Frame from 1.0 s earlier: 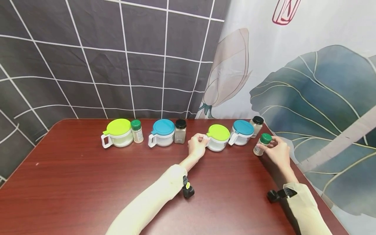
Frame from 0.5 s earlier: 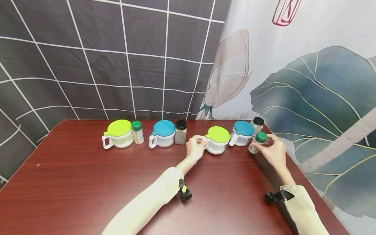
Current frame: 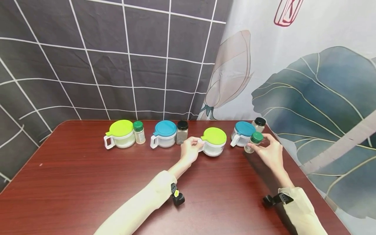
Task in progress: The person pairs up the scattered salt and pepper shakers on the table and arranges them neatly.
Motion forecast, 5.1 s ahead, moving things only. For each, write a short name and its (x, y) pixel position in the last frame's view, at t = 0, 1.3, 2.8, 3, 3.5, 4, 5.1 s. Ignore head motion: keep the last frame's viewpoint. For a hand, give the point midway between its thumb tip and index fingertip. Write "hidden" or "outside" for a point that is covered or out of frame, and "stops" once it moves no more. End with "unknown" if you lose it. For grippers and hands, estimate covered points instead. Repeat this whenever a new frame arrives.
white seasoning pot with lime green lid: (214, 142) (205, 147) (182, 152) (179, 153) (172, 150) (165, 149) (151, 153)
shaker with green cap: (253, 142) (237, 146) (215, 148) (212, 148) (204, 147) (197, 147) (181, 150)
left hand: (205, 141) (195, 147) (171, 154) (168, 154) (160, 152) (152, 151) (137, 156)
right hand: (257, 141) (239, 144) (216, 146) (213, 146) (204, 145) (197, 144) (182, 147)

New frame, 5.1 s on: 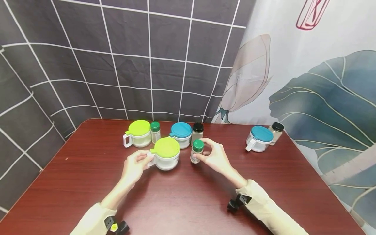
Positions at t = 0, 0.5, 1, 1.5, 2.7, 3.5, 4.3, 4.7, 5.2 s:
white seasoning pot with lime green lid: (167, 153) (162, 156) (157, 156) (152, 155) (140, 155) (136, 155) stops
shaker with green cap: (197, 151) (191, 152) (186, 152) (181, 151) (169, 149) (163, 149) (159, 152) stops
left hand: (154, 155) (149, 158) (144, 159) (138, 159) (126, 159) (121, 159) (122, 159) stops
right hand: (197, 149) (191, 150) (186, 149) (181, 148) (169, 146) (163, 147) (159, 150) stops

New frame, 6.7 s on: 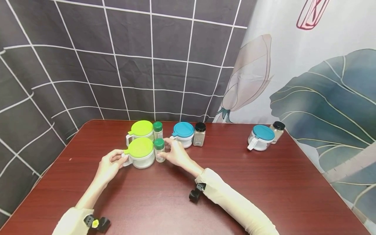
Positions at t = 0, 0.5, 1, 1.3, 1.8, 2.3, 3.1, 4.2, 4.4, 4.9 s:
left hand: (127, 155) (125, 154) (123, 153) (121, 151) (119, 145) (127, 143) (152, 148) (179, 149) (183, 147) (192, 147)
right hand: (160, 149) (160, 147) (159, 149) (160, 148) (165, 146) (172, 143) (186, 144) (206, 143) (210, 143) (219, 142)

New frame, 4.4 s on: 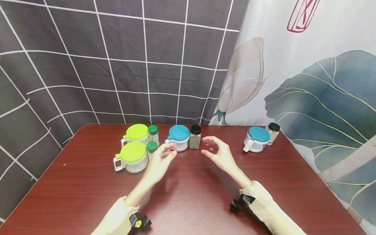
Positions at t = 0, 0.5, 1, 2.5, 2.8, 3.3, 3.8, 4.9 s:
left hand: (178, 150) (187, 149) (196, 149) (221, 150) (225, 150) (232, 148) (236, 146) (239, 143)
right hand: (205, 145) (214, 144) (225, 144) (252, 143) (257, 142) (264, 139) (270, 135) (281, 133)

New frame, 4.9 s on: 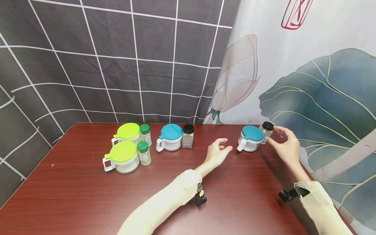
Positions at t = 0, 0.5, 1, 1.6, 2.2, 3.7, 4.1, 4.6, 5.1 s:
left hand: (232, 143) (234, 143) (236, 141) (241, 141) (245, 144) (245, 148) (242, 146) (239, 144) (241, 141)

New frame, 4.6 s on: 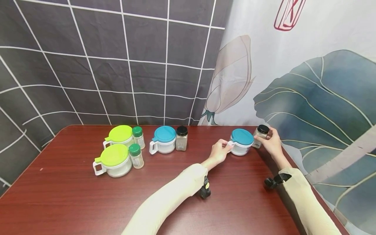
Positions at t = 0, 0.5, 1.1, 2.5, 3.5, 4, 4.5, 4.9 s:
white seasoning pot with blue lid: (241, 142) (241, 142) (241, 143) (233, 145) (221, 150) (216, 153) (208, 153) (204, 154)
glass shaker with black cap: (260, 136) (260, 138) (260, 138) (254, 139) (245, 142) (240, 144) (235, 146) (230, 147)
left hand: (234, 146) (236, 142) (236, 144) (226, 144) (213, 150) (208, 153) (200, 154) (195, 156)
right hand: (266, 132) (265, 135) (265, 137) (259, 137) (250, 140) (244, 142) (238, 144) (233, 145)

